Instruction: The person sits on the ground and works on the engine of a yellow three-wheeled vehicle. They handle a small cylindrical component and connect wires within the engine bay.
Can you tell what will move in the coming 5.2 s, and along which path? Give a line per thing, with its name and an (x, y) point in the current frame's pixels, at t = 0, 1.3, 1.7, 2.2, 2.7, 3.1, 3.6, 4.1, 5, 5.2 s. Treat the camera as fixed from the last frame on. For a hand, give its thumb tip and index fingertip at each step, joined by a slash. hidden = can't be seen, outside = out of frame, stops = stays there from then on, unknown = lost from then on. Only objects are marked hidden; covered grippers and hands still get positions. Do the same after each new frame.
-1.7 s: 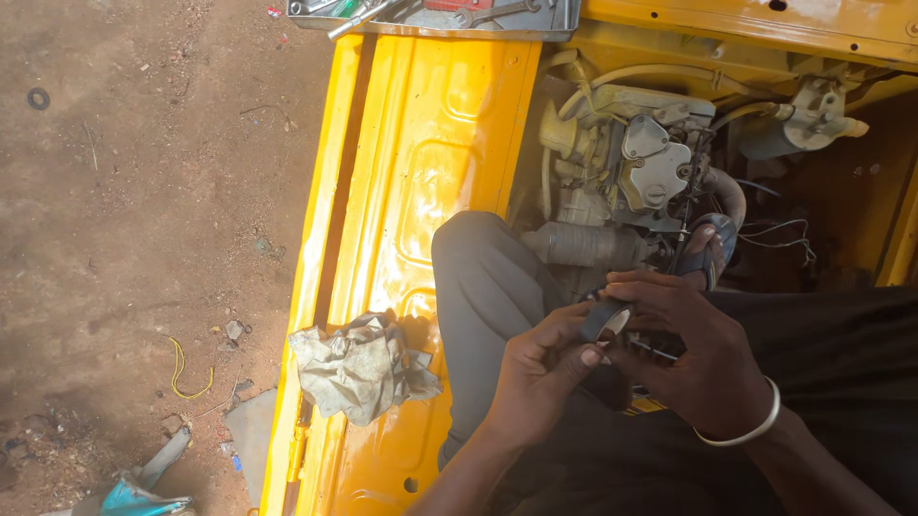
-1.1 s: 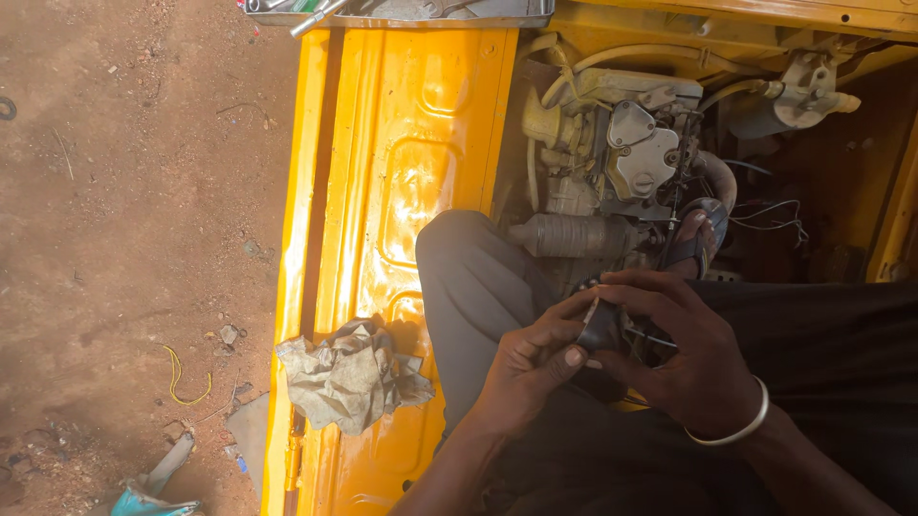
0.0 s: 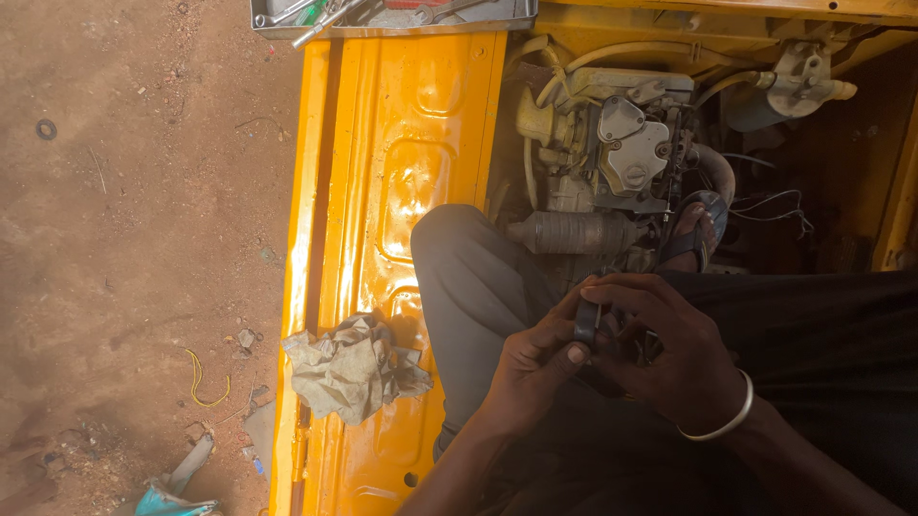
roll of black electrical tape: (587, 322) (599, 335) (597, 330) (606, 322) (607, 329) (617, 319) (597, 297) (605, 296) (601, 309) (597, 314)
left hand: (582, 347)/(600, 343) (582, 340)/(605, 341) (592, 357)/(611, 353) (583, 346)/(618, 331) (590, 326)/(627, 328) (608, 338)/(635, 332) (606, 327)/(611, 308) (615, 327)/(621, 308) (612, 338)/(621, 319) (605, 344)/(618, 324)
right hand: (588, 349)/(590, 293) (590, 355)/(591, 304) (595, 360)/(604, 299) (605, 359)/(617, 294) (603, 358)/(602, 299) (605, 351)/(608, 289) (617, 330)/(623, 308) (627, 327)/(633, 307) (623, 337)/(628, 317) (619, 348)/(625, 324)

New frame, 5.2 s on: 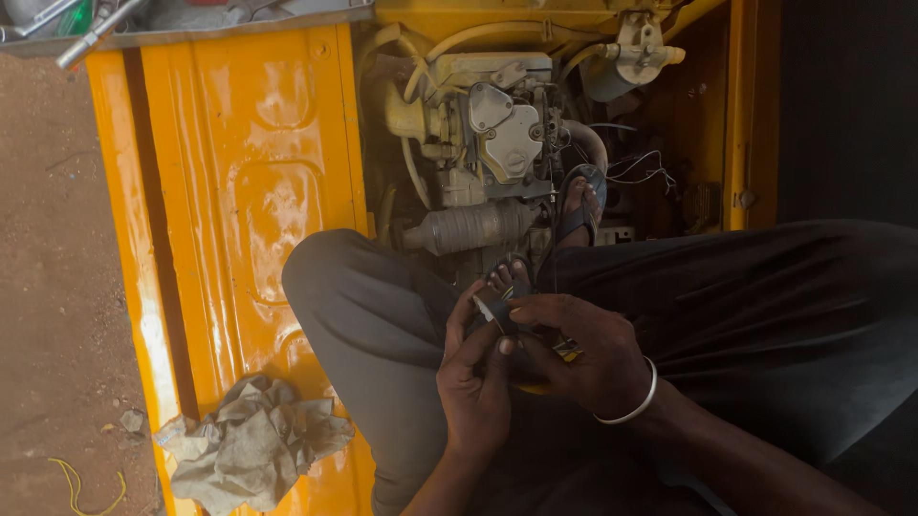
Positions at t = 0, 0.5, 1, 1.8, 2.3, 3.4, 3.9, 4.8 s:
roll of black electrical tape: (493, 310) (524, 299) (546, 297) (490, 295) (503, 318) (544, 268) (545, 267) (540, 276)
left hand: (507, 338)/(516, 314) (533, 327)/(537, 305) (556, 326)/(556, 305) (495, 298)/(499, 296) (502, 328)/(510, 329) (543, 291)/(545, 277) (547, 288)/(549, 276) (554, 297)/(548, 286)
right hand: (521, 340)/(521, 315) (549, 331)/(552, 313) (563, 329)/(575, 313) (608, 233)/(605, 232) (569, 212)/(561, 214) (563, 297)/(568, 274) (564, 294)/(568, 276) (567, 291)/(575, 279)

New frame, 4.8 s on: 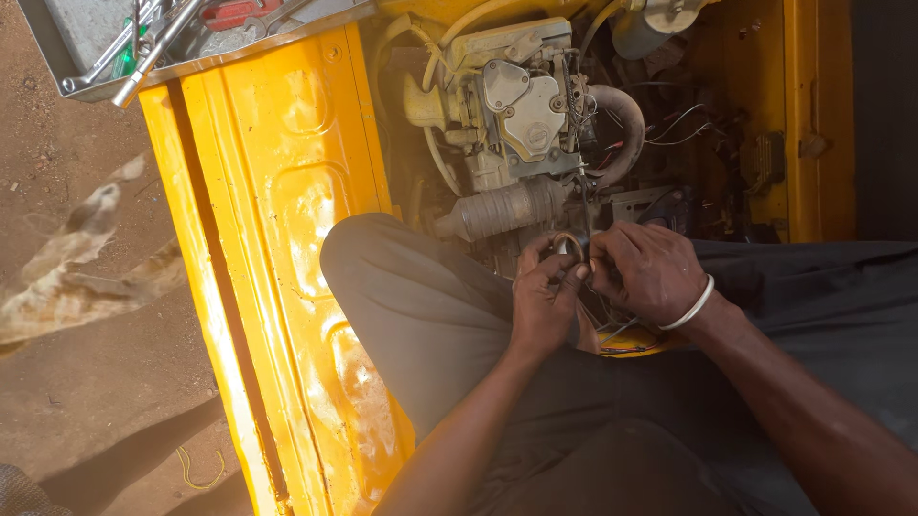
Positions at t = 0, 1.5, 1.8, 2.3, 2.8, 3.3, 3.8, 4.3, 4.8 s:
roll of black electrical tape: (567, 251) (728, 138) (697, 165) (682, 164) (671, 154) (665, 158) (684, 158) (694, 130) (701, 139)
thin light-coloured electrical wires: (680, 126) (677, 128) (670, 147) (662, 145) (662, 140) (654, 147) (650, 146) (652, 149) (658, 158)
left hand: (585, 271)/(578, 261) (688, 122)/(687, 112) (665, 149)/(669, 136) (647, 145)/(664, 137) (655, 131)/(656, 125) (650, 142)/(653, 137) (649, 140)/(650, 141) (650, 149)/(644, 151) (660, 149)/(654, 156)
right hand: (595, 263)/(603, 250) (737, 125)/(711, 130) (714, 141)/(698, 150) (681, 142)/(673, 151) (662, 145)/(661, 156) (656, 144)/(653, 148) (700, 136)/(682, 135) (719, 119)/(695, 129) (705, 143)/(708, 138)

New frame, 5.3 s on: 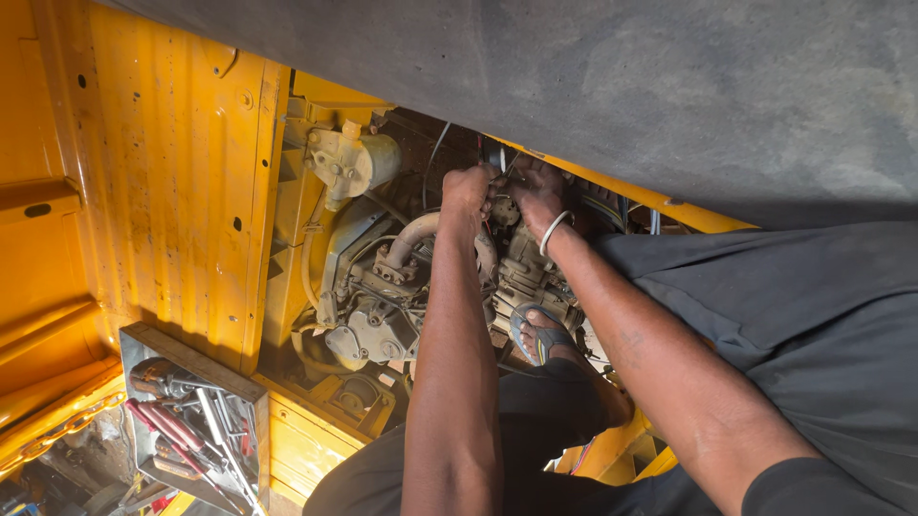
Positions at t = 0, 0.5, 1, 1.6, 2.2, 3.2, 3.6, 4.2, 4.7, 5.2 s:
roll of black electrical tape: (496, 159) (513, 187) (491, 152) (519, 177) (508, 184) (501, 173) (509, 197) (481, 174) (508, 202) (479, 184)
left hand: (495, 167)/(501, 177) (488, 176)/(485, 171) (501, 161)/(490, 172) (500, 177)/(494, 164) (503, 155)/(504, 180) (492, 146)/(508, 170) (495, 188)/(499, 162) (488, 171)/(492, 168) (491, 207)/(505, 166) (485, 183)/(489, 180)
right hand: (491, 168)/(505, 132) (494, 150)/(493, 146) (507, 150)/(499, 143) (524, 139)/(518, 139) (490, 166)/(486, 166) (504, 164)/(494, 143) (491, 164)/(487, 160) (498, 157)/(498, 155) (495, 161)/(499, 158) (496, 165)/(505, 169)

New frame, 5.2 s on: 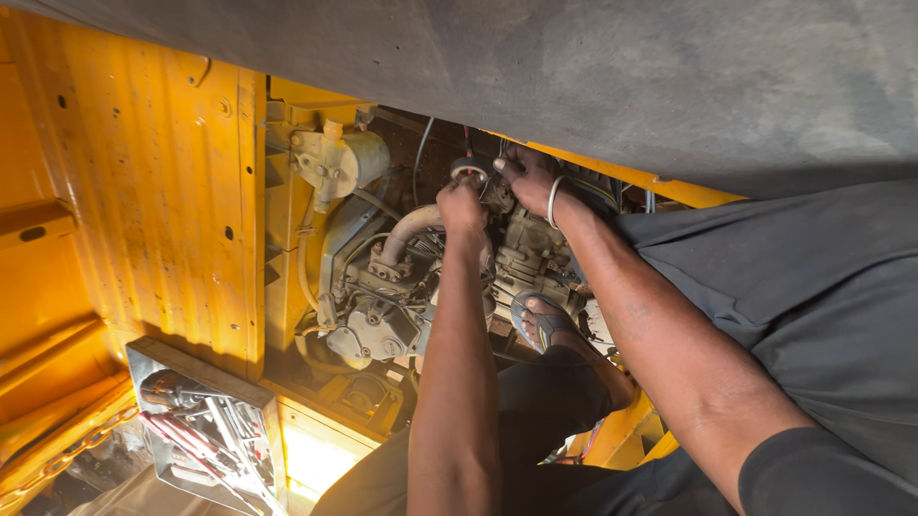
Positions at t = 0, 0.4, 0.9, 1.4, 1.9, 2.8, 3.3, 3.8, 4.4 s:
roll of black electrical tape: (469, 173) (477, 186) (497, 195) (479, 195) (490, 184) (511, 198) (483, 155) (499, 183) (511, 193)
thin light-coloured electrical wires: (501, 162) (501, 166) (506, 165) (503, 168) (502, 162) (500, 168) (497, 180) (499, 165) (498, 169)
left hand: (475, 173)/(478, 169) (476, 174)/(459, 161) (499, 200)/(502, 171) (477, 183)/(462, 168) (485, 180)/(488, 170) (491, 179)/(489, 178) (498, 167)/(497, 171) (486, 159)/(490, 174) (493, 172)/(499, 168)
right hand: (483, 153)/(493, 156) (484, 152)/(494, 151) (487, 156)/(494, 149) (487, 151)/(495, 149) (484, 155)/(491, 158) (489, 169)/(502, 189) (482, 145)/(480, 132) (480, 172)/(494, 186) (486, 172)/(491, 183)

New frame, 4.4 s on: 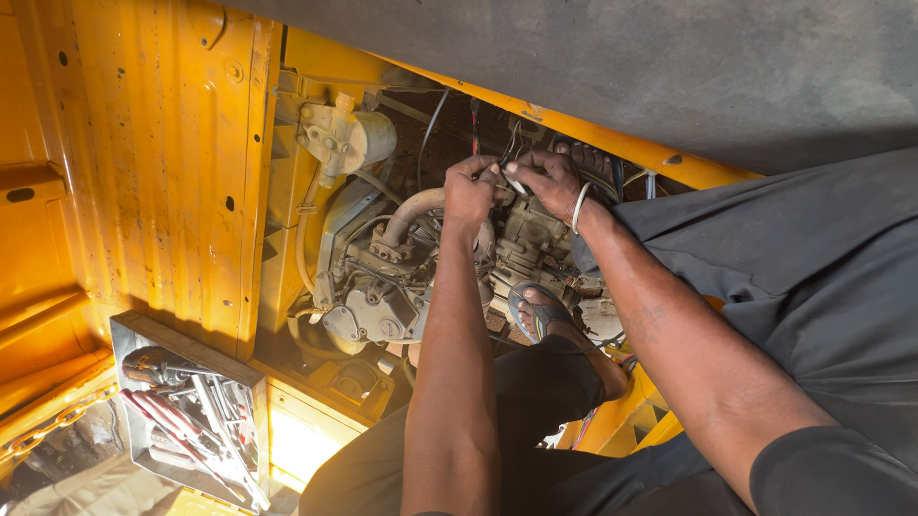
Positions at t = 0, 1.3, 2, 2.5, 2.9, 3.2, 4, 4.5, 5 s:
roll of black electrical tape: (516, 181) (494, 168) (500, 151) (483, 145) (464, 145) (476, 166) (496, 174) (491, 178) (488, 164)
left hand: (498, 161)/(503, 158) (489, 159)/(487, 158) (518, 174)/(484, 156) (508, 154)/(484, 142) (486, 140)/(473, 145) (474, 142)/(479, 171) (488, 168)/(490, 147) (477, 171)/(463, 160) (491, 161)/(492, 159)
right hand: (493, 157)/(496, 170) (483, 154)/(482, 156) (497, 136)/(495, 118) (485, 127)/(488, 126) (484, 132)/(492, 125) (481, 128)/(488, 120) (483, 146)/(478, 127) (487, 139)/(482, 121) (483, 144)/(482, 131)

